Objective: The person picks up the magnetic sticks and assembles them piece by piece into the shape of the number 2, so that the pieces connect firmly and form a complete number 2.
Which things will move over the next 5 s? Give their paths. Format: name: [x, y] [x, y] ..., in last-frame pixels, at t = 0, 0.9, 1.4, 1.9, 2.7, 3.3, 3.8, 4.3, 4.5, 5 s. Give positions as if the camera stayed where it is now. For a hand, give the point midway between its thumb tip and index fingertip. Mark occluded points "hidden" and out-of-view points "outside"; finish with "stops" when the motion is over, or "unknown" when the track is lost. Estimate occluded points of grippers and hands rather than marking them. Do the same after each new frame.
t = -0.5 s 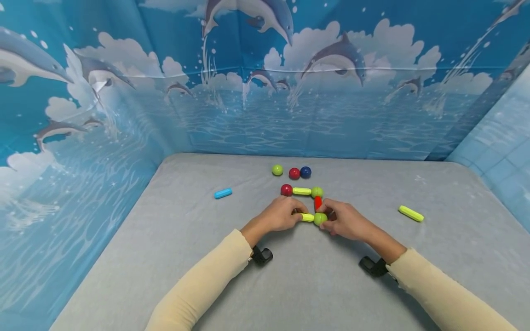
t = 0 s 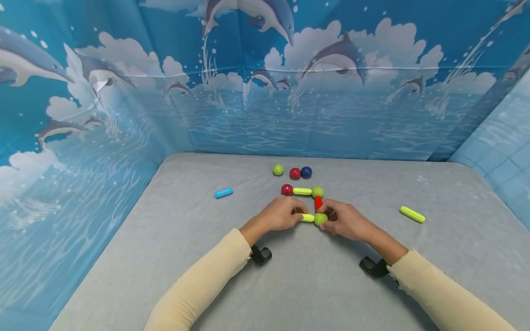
green magnetic ball: [278, 170] [278, 170] [276, 177] [275, 177] [267, 181] [266, 206] [268, 214] [274, 211] [279, 213] [283, 215]
left hand: [312, 214] [286, 173] [288, 176] [286, 176] [277, 181] [277, 206] [279, 214] [284, 211] [289, 213] [293, 214]

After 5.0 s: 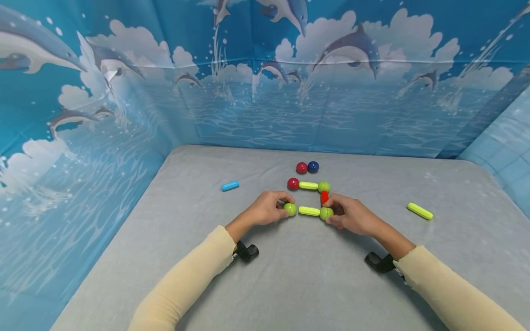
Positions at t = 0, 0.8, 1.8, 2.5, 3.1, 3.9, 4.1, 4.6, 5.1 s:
light blue magnetic stick: [230, 186] [230, 186] hidden [234, 187] [235, 190] [241, 197] [248, 203] [274, 220] [282, 220]
left hand: [301, 209] [299, 195] [261, 177] [241, 185] [243, 188] [252, 196] [259, 202] [284, 216] [291, 216]

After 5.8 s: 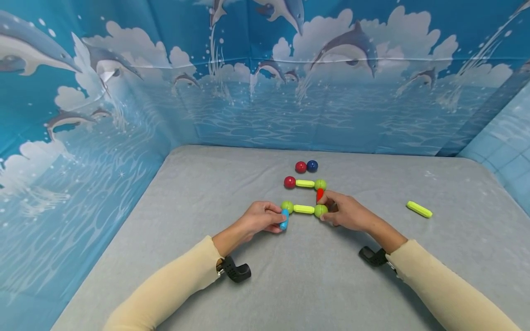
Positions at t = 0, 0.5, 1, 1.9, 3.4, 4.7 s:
left hand: [293, 216] [293, 217] [284, 206] [295, 206] stops
right hand: [328, 212] [327, 212] [328, 212] [327, 211] [327, 210] [308, 167]

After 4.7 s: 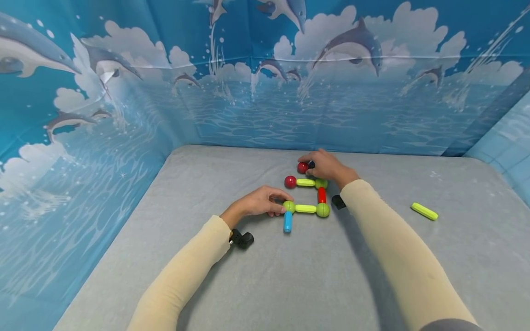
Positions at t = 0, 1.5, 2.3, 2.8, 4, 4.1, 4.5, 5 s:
red magnetic ball: [302, 167] [325, 234] [292, 239] [290, 236] stops
left hand: [297, 206] [298, 204] [298, 204] [298, 203] [298, 205] [298, 204] [290, 209] [294, 233]
right hand: [310, 167] [334, 235] [303, 242] [301, 238] [314, 239] [324, 236] [393, 213] [437, 211]

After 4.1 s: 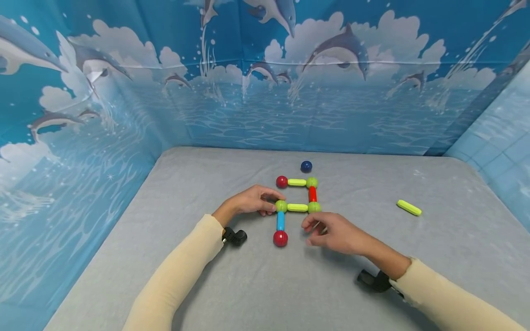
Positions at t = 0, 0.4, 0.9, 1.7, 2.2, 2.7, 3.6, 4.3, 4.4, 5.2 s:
yellow-green magnetic stick: [409, 208] [409, 208] [409, 208] [397, 204] [362, 213] [327, 225] [299, 239] stops
left hand: [289, 204] [281, 209] [285, 232] [287, 238] stops
right hand: [314, 235] [380, 211] [420, 209] [406, 206] [370, 214] [336, 226] [309, 241] [305, 242] [306, 243] [325, 175]

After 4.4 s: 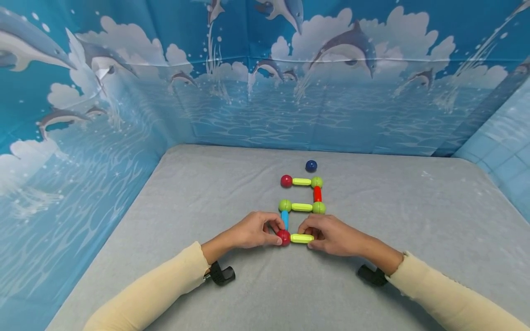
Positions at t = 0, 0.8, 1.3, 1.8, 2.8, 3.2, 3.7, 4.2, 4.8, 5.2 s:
dark blue magnetic ball: [311, 166] [311, 166] [311, 166] [322, 171] [336, 174] [342, 172] [352, 202] [360, 218] [347, 230] [335, 237]
right hand: [311, 242] [331, 174] [321, 165] [328, 170] [339, 173] [344, 173] [354, 205] [365, 219] [351, 230] [341, 238]

